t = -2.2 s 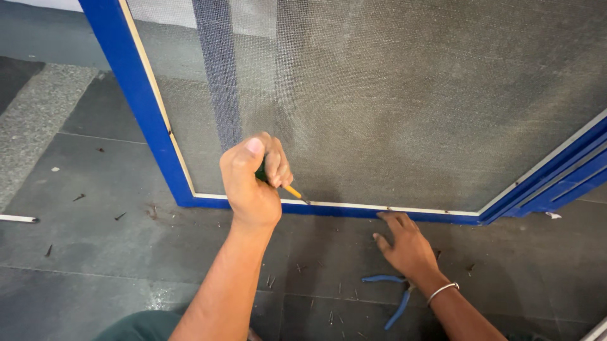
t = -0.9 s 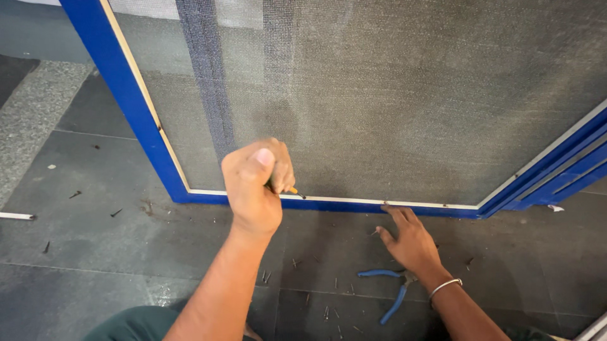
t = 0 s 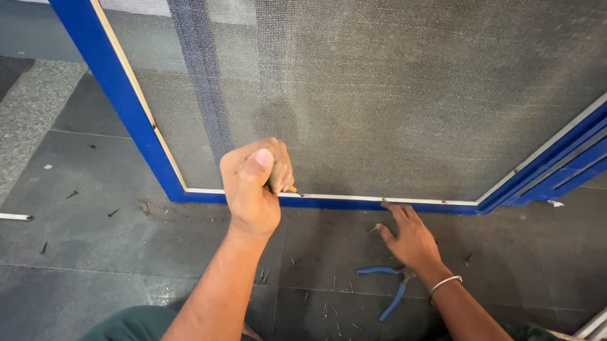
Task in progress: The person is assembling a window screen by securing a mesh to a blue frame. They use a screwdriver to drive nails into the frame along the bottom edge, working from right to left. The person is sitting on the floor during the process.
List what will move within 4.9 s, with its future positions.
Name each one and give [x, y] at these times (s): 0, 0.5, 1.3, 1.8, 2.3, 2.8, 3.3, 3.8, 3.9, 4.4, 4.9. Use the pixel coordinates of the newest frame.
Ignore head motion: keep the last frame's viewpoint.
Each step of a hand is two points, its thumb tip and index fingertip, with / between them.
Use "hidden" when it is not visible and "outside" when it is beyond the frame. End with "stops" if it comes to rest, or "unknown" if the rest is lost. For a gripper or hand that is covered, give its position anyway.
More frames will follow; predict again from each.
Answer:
screwdriver with green handle and yellow shaft: [281, 186] [309, 168] [334, 142] [287, 141] [320, 168] [320, 172] [329, 169] [294, 137] [329, 147] [333, 141] [343, 161]
left hand: [263, 155]/[269, 183] [326, 139]/[313, 167] [356, 103]/[359, 92] [308, 101]/[275, 98] [355, 126]/[327, 156] [356, 153]/[318, 181] [357, 142]/[337, 166] [299, 81]/[309, 119] [341, 96]/[335, 131] [357, 94]/[343, 132] [383, 142]/[342, 151]
right hand: [378, 227]/[385, 203] [378, 227]/[384, 203] [376, 216]/[384, 193] [377, 208]/[385, 189] [378, 209]/[385, 187] [378, 208]/[382, 189] [379, 209]/[383, 189] [382, 208]/[384, 187] stops

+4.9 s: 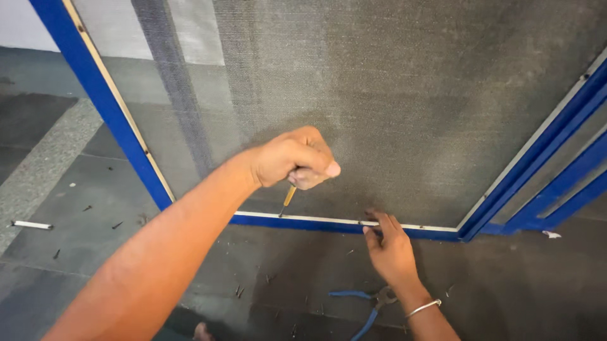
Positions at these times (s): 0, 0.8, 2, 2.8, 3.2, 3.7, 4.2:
screwdriver with green handle and yellow shaft: [295, 183] [290, 162] [284, 183] [278, 172] [271, 172] [251, 156] [288, 165]
left hand: [332, 167]/[295, 174] [294, 131]/[308, 135] [309, 157]/[277, 174] [299, 132]/[275, 157] [294, 128]/[274, 156] [266, 105]/[270, 140] [323, 132]/[293, 149]
right hand: [366, 231]/[368, 211] [298, 140]/[301, 123] [446, 251]/[446, 241] [437, 250]/[435, 239] [436, 250]/[434, 238] [435, 250]/[432, 239] [432, 248]/[428, 237]

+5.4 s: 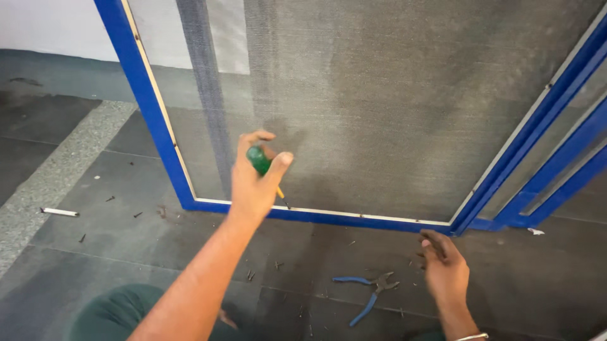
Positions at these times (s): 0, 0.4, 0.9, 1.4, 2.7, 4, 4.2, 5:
screwdriver with green handle and yellow shaft: [268, 174] [262, 179] [203, 165] [148, 166] [176, 169] [221, 153] [193, 146] [210, 154]
left hand: [288, 155]/[276, 137] [292, 174]/[264, 170] [223, 154]/[224, 158] [124, 144]/[155, 144] [144, 144]/[181, 157] [224, 112]/[218, 132] [193, 104]/[206, 115] [226, 132]/[218, 113]
right hand: [425, 240]/[423, 232] [386, 230]/[386, 222] [300, 213]/[311, 214] [304, 213]/[311, 213] [331, 268]/[333, 247] [346, 251]/[351, 238] [345, 250]/[349, 236] [346, 246]/[349, 231]

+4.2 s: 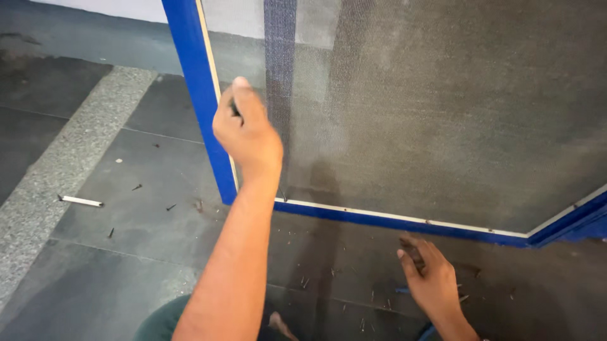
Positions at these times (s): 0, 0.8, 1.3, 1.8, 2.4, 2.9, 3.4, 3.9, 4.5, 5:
screwdriver with green handle and yellow shaft: [252, 137] [277, 151] [281, 149] [275, 155] [272, 152] [296, 160] [300, 151] [263, 153] [290, 152] [313, 150]
left hand: [255, 85]/[268, 99] [298, 123]/[289, 99] [285, 139]/[287, 104] [296, 129]/[296, 107] [271, 88]/[266, 128] [315, 127]/[288, 144] [329, 108]/[311, 132] [257, 80]/[265, 103] [312, 111]/[279, 135] [346, 96]/[332, 131]

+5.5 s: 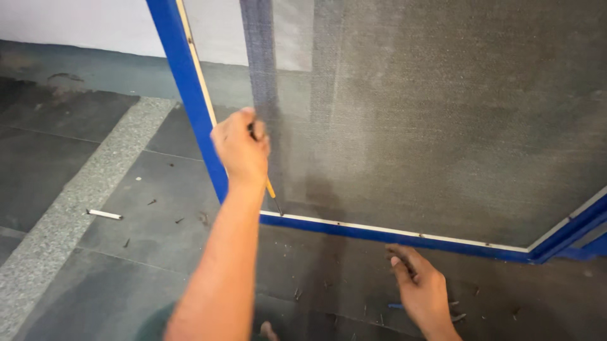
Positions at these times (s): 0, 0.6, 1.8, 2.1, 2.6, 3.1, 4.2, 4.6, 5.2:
screwdriver with green handle and yellow shaft: [263, 167] [286, 180] [264, 164] [278, 157] [284, 165] [266, 154] [277, 163] [242, 168] [302, 193]
left hand: [251, 114]/[258, 135] [309, 161]/[285, 177] [259, 109]/[257, 140] [285, 107]/[278, 136] [304, 120]/[284, 148] [273, 104]/[266, 129] [295, 105]/[281, 139] [213, 103]/[234, 125] [334, 197]/[322, 209]

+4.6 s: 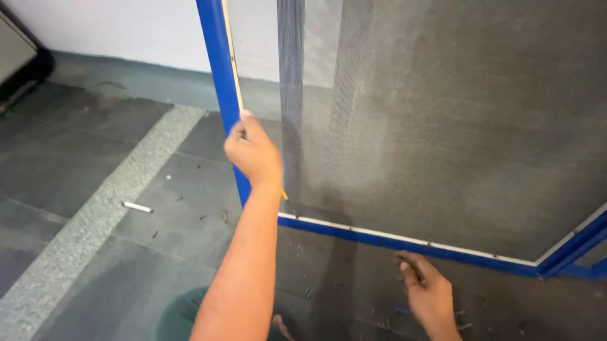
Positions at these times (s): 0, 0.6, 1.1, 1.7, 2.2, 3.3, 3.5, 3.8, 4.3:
screwdriver with green handle and yellow shaft: [267, 170] [321, 193] [368, 210] [286, 183] [294, 182] [304, 175] [275, 163] [289, 167] [285, 162]
left hand: [247, 112]/[263, 132] [350, 197]/[338, 208] [386, 226]/[369, 235] [303, 166]/[286, 182] [313, 164]/[290, 179] [314, 168]/[319, 158] [285, 140]/[274, 131] [293, 155]/[294, 116] [297, 150]/[280, 129]
right hand: [403, 265]/[399, 255] [403, 270]/[398, 259] [407, 281]/[407, 274] [402, 271]/[399, 264] [407, 272]/[403, 263] [403, 267]/[399, 256] [403, 267]/[398, 256] [404, 266]/[400, 254] [404, 262]/[399, 251]

